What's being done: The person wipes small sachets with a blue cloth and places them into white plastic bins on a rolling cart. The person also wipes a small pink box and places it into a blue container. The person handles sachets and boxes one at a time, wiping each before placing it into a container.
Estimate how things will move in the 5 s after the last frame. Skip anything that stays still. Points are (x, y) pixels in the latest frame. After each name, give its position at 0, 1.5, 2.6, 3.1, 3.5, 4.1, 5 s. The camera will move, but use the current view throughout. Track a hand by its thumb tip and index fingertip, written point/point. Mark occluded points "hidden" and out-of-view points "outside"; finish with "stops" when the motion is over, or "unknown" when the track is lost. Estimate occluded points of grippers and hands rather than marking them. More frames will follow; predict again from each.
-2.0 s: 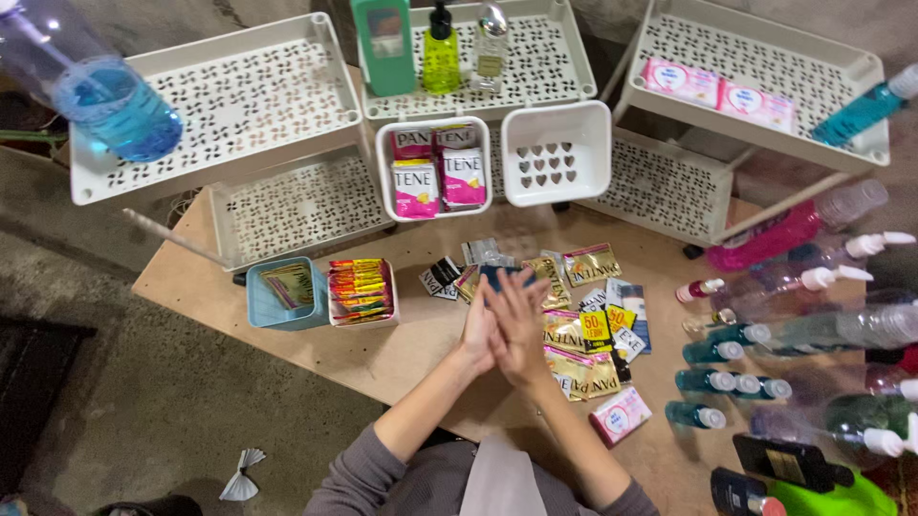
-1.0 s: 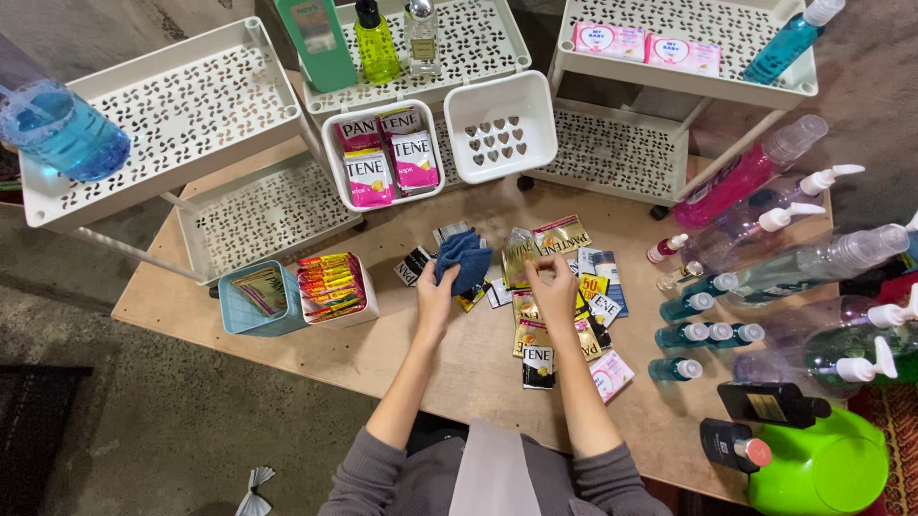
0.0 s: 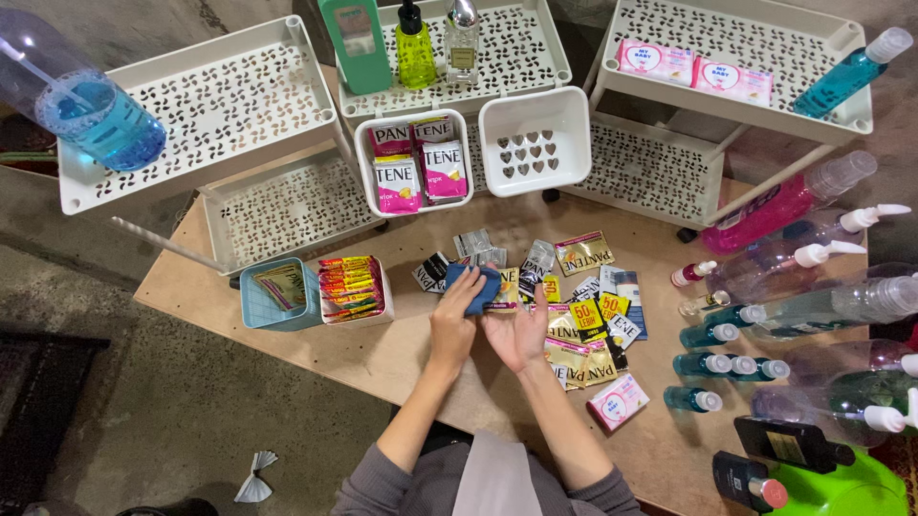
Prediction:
blue cloth: (476, 285) (489, 310) (459, 283) (450, 295) (446, 295) (422, 285) (416, 319)
bunch of gold Pantene sachets: (503, 290) (487, 284) (557, 277) (538, 277) (528, 276) (504, 293) (448, 288)
gold Pantene sachet: hidden hidden hidden hidden (465, 265) (477, 283) hidden
left hand: (475, 311)/(486, 281) (479, 326)/(494, 296) (475, 290)/(451, 270) (463, 291)/(446, 280) (459, 278)/(447, 280) (440, 290)/(438, 283) (408, 349)/(416, 311)
right hand: (541, 284)/(492, 271) (525, 283)/(485, 270) (568, 285)/(556, 278) (545, 285)/(535, 277) (535, 282)/(527, 280) (500, 288)/(482, 281) (463, 292)/(440, 291)

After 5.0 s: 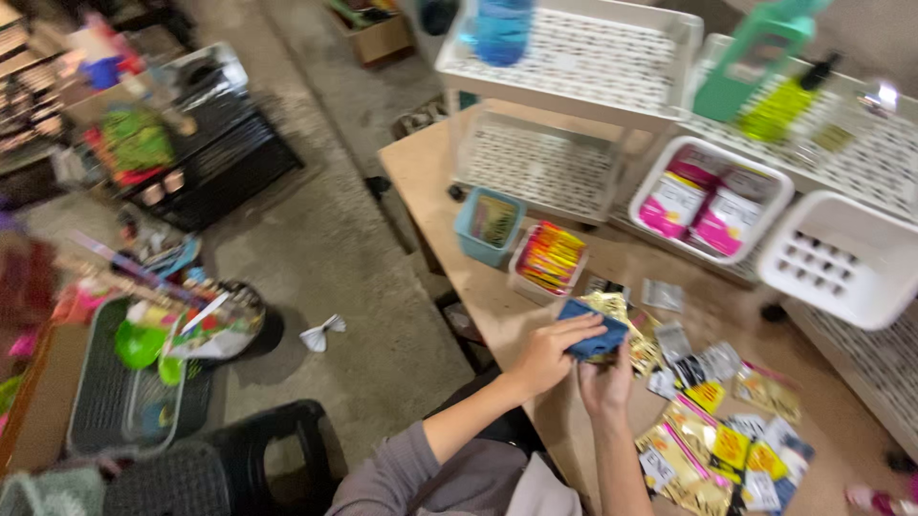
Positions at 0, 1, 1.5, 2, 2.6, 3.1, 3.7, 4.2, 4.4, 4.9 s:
blue cloth: (594, 330) (648, 346) (680, 363) (700, 369) (766, 375) (777, 382) (769, 477) outside outside outside
bunch of gold Pantene sachets: (620, 324) (666, 330) (679, 366) (689, 405) (761, 483) (775, 502) (793, 506) outside outside outside
gold Pantene sachet: (767, 390) (767, 390) (767, 390) (767, 390) (767, 390) (777, 412) (811, 490) hidden hidden hidden
left hand: (567, 347)/(602, 324) (622, 358)/(657, 347) (650, 370)/(693, 356) (669, 385)/(717, 387) (775, 381)/(760, 367) (776, 400)/(756, 372) (805, 500)/(789, 487) outside (777, 514)/outside outside
right hand: (629, 337)/(607, 320) (673, 346)/(655, 328) (696, 385)/(680, 356) (723, 420)/(704, 386) outside/(778, 480) outside/(783, 493) outside/(795, 502) outside/(778, 511) outside/(773, 515) outside/(765, 511)

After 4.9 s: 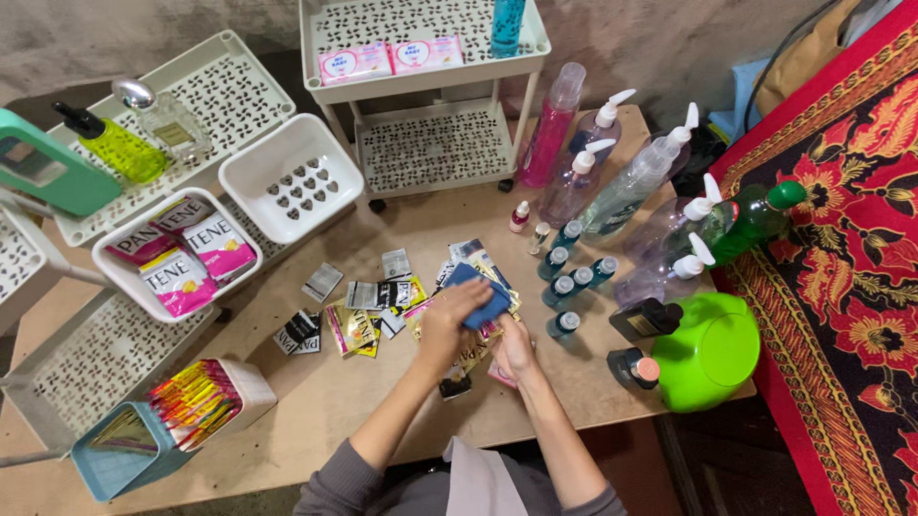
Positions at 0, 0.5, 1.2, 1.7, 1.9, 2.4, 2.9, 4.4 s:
blue cloth: (479, 294) (467, 292) (457, 286) (454, 285) (437, 275) (424, 294) (410, 289) (413, 295)
bunch of gold Pantene sachets: (496, 304) (495, 311) (493, 300) (490, 303) (469, 306) (466, 304) (457, 312) (463, 305)
left hand: (476, 311)/(487, 290) (462, 323)/(473, 286) (468, 479)/(486, 459) (453, 364)/(441, 312) (451, 345)/(430, 272) (416, 319)/(421, 289) (410, 322)/(429, 288) (417, 319)/(433, 295)
right hand: (499, 308)/(483, 300) (496, 305)/(481, 296) (482, 297)/(469, 287) (474, 301)/(462, 291) (464, 310)/(452, 300) (459, 311)/(444, 306) (457, 310)/(443, 306) (471, 300)/(451, 293)

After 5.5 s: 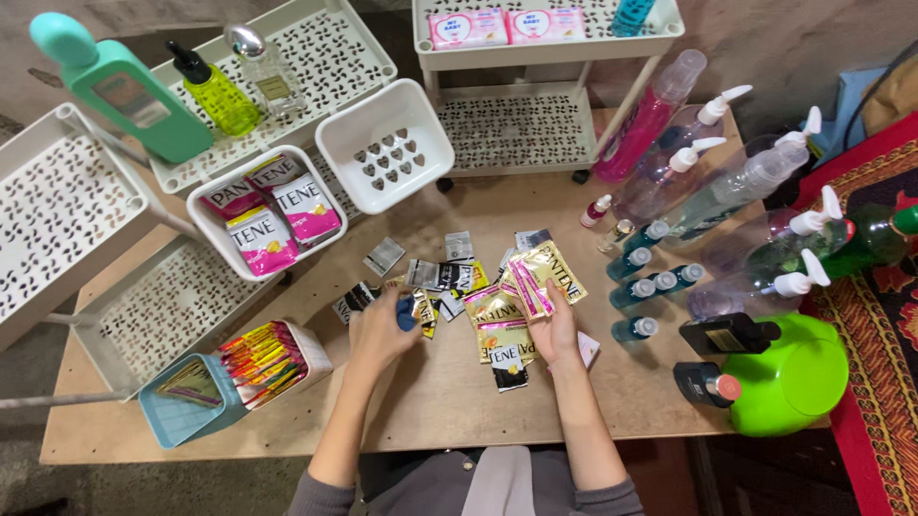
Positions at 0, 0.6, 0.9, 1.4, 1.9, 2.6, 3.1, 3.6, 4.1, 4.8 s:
blue cloth: (406, 311) (433, 284) (527, 314) (521, 287) (512, 264) (511, 274) (516, 275) (528, 292) (520, 279) (527, 293)
gold Pantene sachet: (420, 305) (445, 273) (522, 269) hidden hidden hidden hidden hidden hidden hidden
left hand: (413, 324)/(403, 289) (442, 286)/(437, 274) (538, 318)/(536, 291) (507, 302)/(537, 268) (515, 293)/(538, 265) (515, 303)/(533, 272) (515, 307)/(540, 280) (518, 307)/(545, 283) (515, 302)/(539, 271) (527, 315)/(546, 282)

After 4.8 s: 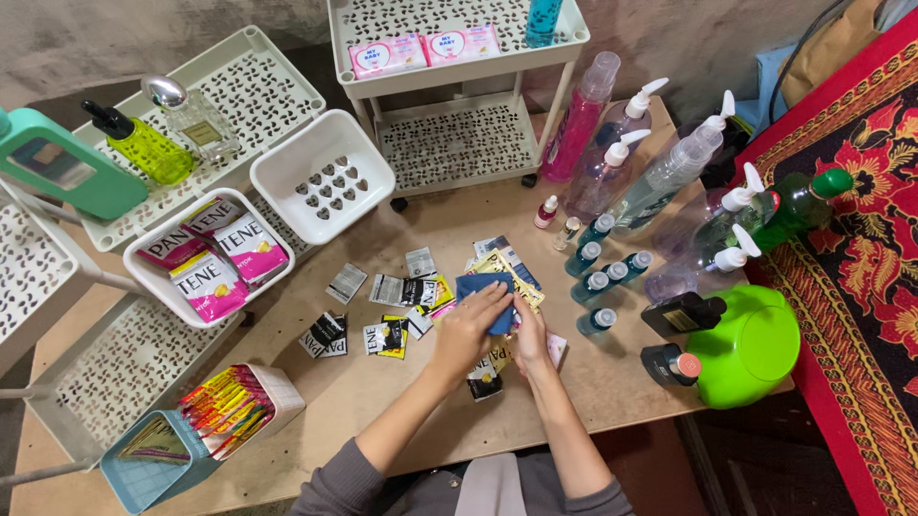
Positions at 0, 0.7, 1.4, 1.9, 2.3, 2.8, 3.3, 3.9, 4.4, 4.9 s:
blue cloth: (486, 301) (473, 280) (473, 325) (450, 312) (446, 298) (457, 302) (440, 263) (499, 293) (495, 304) (482, 289)
bunch of gold Pantene sachets: (514, 282) (513, 294) (528, 275) (532, 275) (516, 277) (500, 295) (501, 292) (513, 291) (506, 278) (507, 298)
gold Pantene sachet: hidden hidden hidden (476, 321) (480, 280) (490, 285) hidden hidden hidden hidden
left hand: (490, 323)/(503, 288) (479, 309)/(496, 276) (478, 334)/(474, 322) (467, 311)/(459, 300) (452, 273)/(453, 279) (469, 276)/(465, 283) (436, 239)/(435, 248) (487, 320)/(507, 285) (487, 318)/(500, 287) (478, 314)/(492, 282)
right hand: (517, 297)/(502, 292) (517, 298)/(502, 289) (542, 285)/(540, 262) (553, 281)/(538, 270) (524, 286)/(518, 276) (532, 300)/(499, 288) (512, 298)/(489, 282) (527, 282)/(494, 278) (518, 280)/(485, 282) (518, 282)/(487, 282)

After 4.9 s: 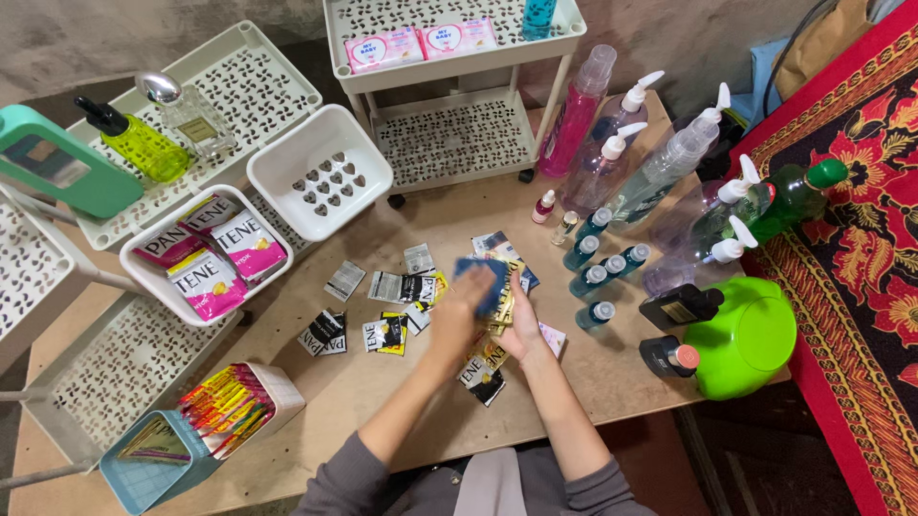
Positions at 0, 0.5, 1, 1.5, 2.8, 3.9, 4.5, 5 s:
blue cloth: (482, 284) (484, 287) (504, 278) (514, 304) (493, 324) (480, 262) (508, 296) (509, 309)
bunch of gold Pantene sachets: (506, 294) (509, 289) (515, 291) (525, 275) (552, 284) (521, 294) (526, 289) (533, 283)
gold Pantene sachet: (488, 354) (488, 354) (488, 354) hidden (514, 303) (513, 286) hidden hidden
left hand: (478, 309)/(491, 277) (493, 318)/(501, 295) (507, 304)/(514, 274) (506, 314)/(518, 294) (506, 333)/(495, 309) (476, 276)/(472, 262) (510, 320)/(526, 296) (508, 321)/(517, 296)
right hand: (517, 277)/(486, 277) (532, 275)/(497, 274) (531, 276)/(500, 273) (544, 272)/(515, 263) (568, 274)/(545, 255) (561, 269)/(508, 263) (547, 277)/(511, 275) (551, 277)/(516, 269)

